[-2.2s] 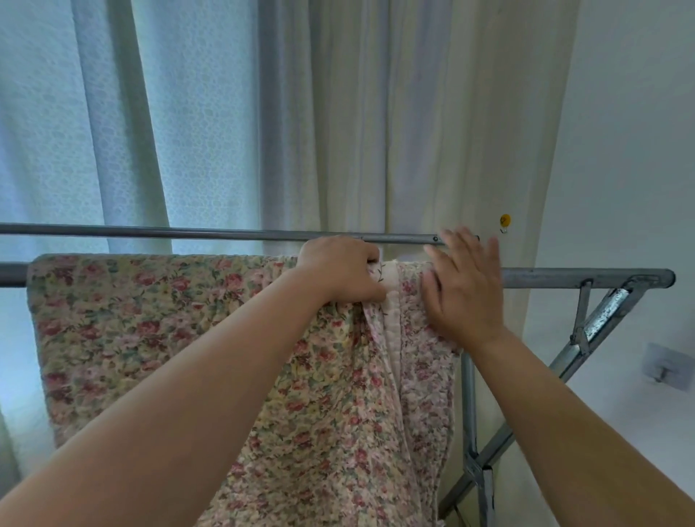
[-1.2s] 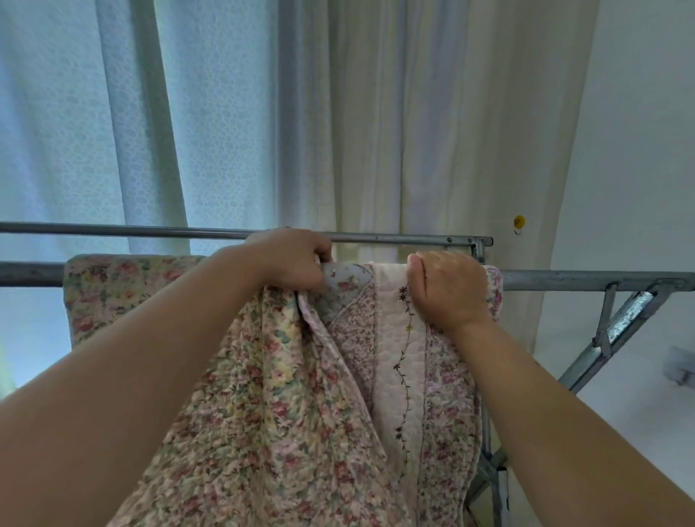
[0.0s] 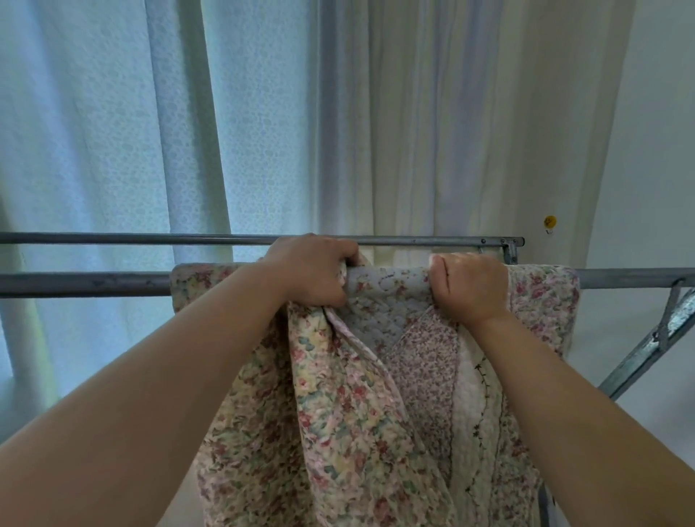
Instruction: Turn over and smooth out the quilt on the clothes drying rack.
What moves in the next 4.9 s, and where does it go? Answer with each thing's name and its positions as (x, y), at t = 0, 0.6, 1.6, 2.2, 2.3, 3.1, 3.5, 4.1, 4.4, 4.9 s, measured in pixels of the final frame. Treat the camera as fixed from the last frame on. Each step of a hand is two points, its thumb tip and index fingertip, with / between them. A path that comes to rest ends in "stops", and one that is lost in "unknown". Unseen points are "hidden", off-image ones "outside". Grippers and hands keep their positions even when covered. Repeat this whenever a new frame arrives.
floral patchwork quilt: (369, 402) (377, 398) (317, 411) (315, 410) (313, 412) (295, 403) (286, 416) (260, 411) (249, 418) (220, 426)
left hand: (346, 296)/(361, 262) (348, 289)/(357, 263) (279, 279)/(296, 259) (272, 282)/(286, 257) (272, 282)/(285, 259) (173, 246)/(187, 232) (197, 295)/(219, 262) (179, 254)/(194, 248) (116, 234)/(148, 221) (109, 292)/(158, 261)
right hand: (441, 251)/(446, 283) (400, 246)/(408, 271) (368, 253)/(384, 284) (308, 236)/(329, 267) (301, 249)/(323, 279) (311, 250)/(324, 284) (294, 245)/(313, 271) (232, 249)/(251, 284) (232, 249)/(255, 283) (199, 245)/(218, 267)

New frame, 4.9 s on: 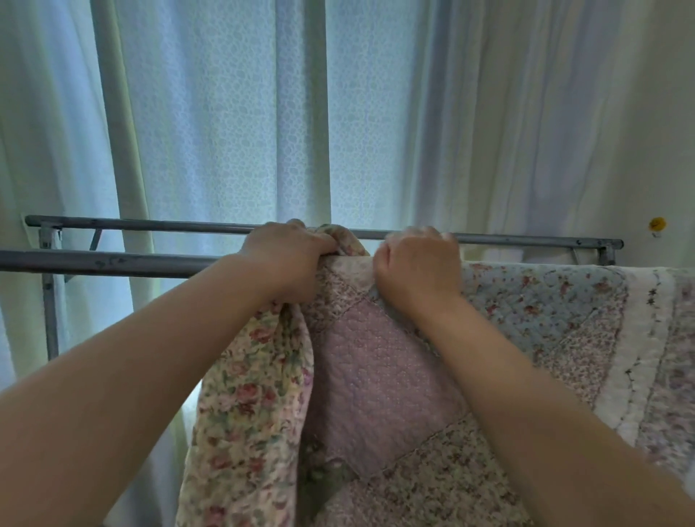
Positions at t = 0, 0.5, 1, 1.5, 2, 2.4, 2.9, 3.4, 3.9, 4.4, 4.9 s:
floral patchwork quilt: (418, 407) (401, 403) (376, 401) (372, 406) (311, 420) (277, 413) (280, 410) (312, 377) (302, 378) (277, 375) (260, 373)
left hand: (310, 278)/(339, 251) (323, 245)/(324, 241) (224, 229)/(241, 221) (230, 236)/(246, 221) (209, 236)/(229, 219) (163, 235)/(173, 225) (126, 231)/(147, 230) (117, 237)/(158, 229) (144, 232)/(134, 232) (149, 234)/(150, 243) (117, 224)/(109, 216)
right hand: (386, 238)/(394, 259) (362, 242)/(372, 279) (358, 241)/(369, 277) (328, 235)/(331, 232) (275, 239)/(299, 273) (283, 238)/(302, 272) (281, 237)/(305, 264) (154, 228)/(185, 265) (185, 253)/(187, 274) (170, 241)/(191, 270) (170, 240)/(190, 270)

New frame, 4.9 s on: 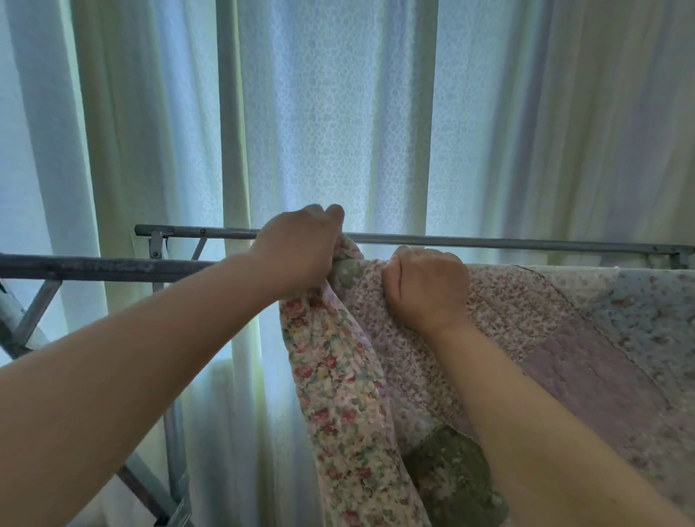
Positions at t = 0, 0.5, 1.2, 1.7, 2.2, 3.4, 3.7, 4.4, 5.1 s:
floral patchwork quilt: (554, 386) (554, 385) (556, 378) (549, 382) (545, 385) (530, 400) (531, 398) (517, 397) (453, 422)
left hand: (338, 237)/(330, 230) (320, 234)/(320, 238) (347, 265)/(326, 278) (297, 219)/(288, 235) (287, 234)/(279, 231) (264, 284)/(252, 262) (243, 252)/(247, 256) (193, 234)/(185, 229) (178, 282)/(163, 308)
right hand: (400, 253)/(407, 282) (369, 243)/(382, 273) (376, 250)/(393, 280) (374, 254)/(387, 281) (322, 234)/(333, 258) (310, 248)/(329, 271) (316, 247)/(332, 276) (314, 243)/(331, 271) (235, 292)/(280, 259)

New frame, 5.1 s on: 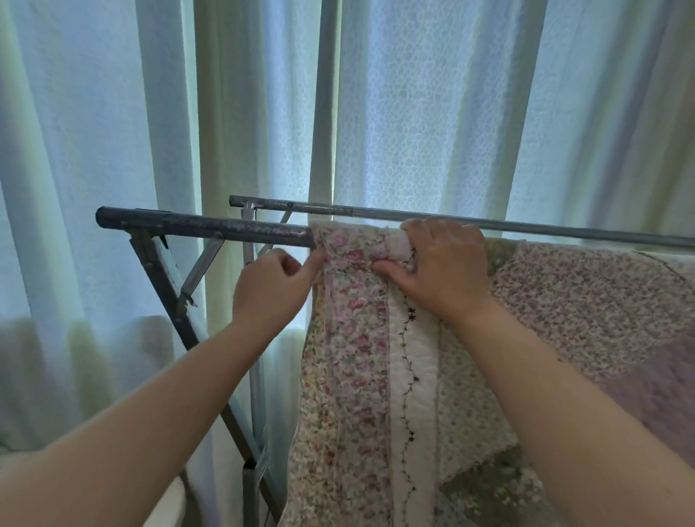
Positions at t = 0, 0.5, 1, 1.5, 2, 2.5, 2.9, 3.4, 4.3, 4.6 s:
floral patchwork quilt: (619, 397) (600, 418) (597, 420) (572, 424) (558, 423) (552, 421) (541, 419) (544, 431) (550, 433) (557, 432)
left hand: (324, 248)/(303, 271) (332, 293)/(346, 305) (351, 337)/(339, 349) (337, 372)/(342, 393) (326, 288)/(318, 311) (315, 298)/(324, 310) (320, 293)/(329, 304) (317, 305)/(317, 321) (315, 273)/(321, 282) (320, 260)/(336, 268)
right hand: (372, 261)/(408, 232) (380, 296)/(405, 257) (343, 375)/(366, 393) (322, 355)/(335, 377) (318, 350)/(335, 373) (306, 345)/(318, 363) (302, 326)/(312, 338) (295, 311)/(336, 337) (291, 318)/(318, 340) (294, 282)/(321, 298)

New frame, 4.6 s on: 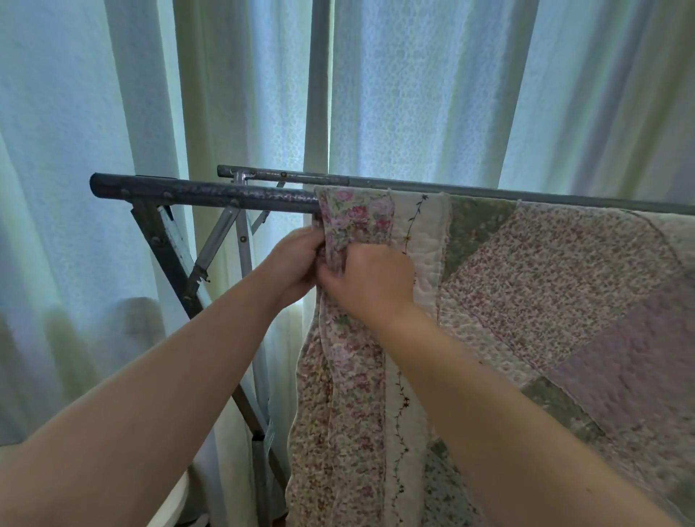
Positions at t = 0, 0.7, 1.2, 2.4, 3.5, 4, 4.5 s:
floral patchwork quilt: (586, 380) (576, 379) (590, 379) (599, 381) (677, 372) outside outside
left hand: (339, 229)/(354, 237) (328, 228)/(356, 240) (349, 242)/(352, 244) (525, 231)/(486, 201) outside outside outside
right hand: (317, 252)/(343, 268) (323, 278)/(306, 271) (378, 262)/(384, 241) (530, 242)/(563, 204) outside outside outside

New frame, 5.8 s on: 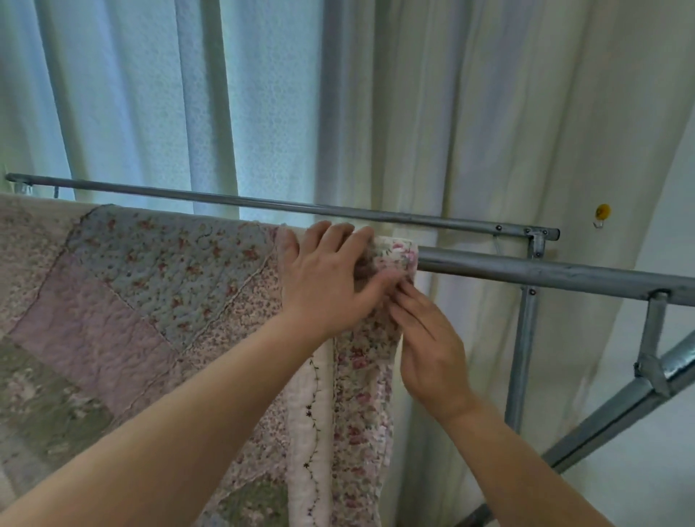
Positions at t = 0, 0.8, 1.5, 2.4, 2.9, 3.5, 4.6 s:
floral patchwork quilt: (141, 386) (183, 379) (187, 398) (173, 403) (177, 404) (181, 398) (160, 387)
left hand: (394, 265)/(368, 228) (375, 283)/(376, 245) (383, 339)/(374, 360) (383, 349)/(358, 326) (405, 348)/(384, 364) (396, 347)/(374, 344) (265, 260)/(248, 220)
right hand: (405, 318)/(387, 295) (375, 316)/(374, 329) (383, 329)/(380, 342) (389, 330)/(392, 339) (404, 336)/(399, 347) (391, 322)/(398, 324) (286, 246)/(324, 234)

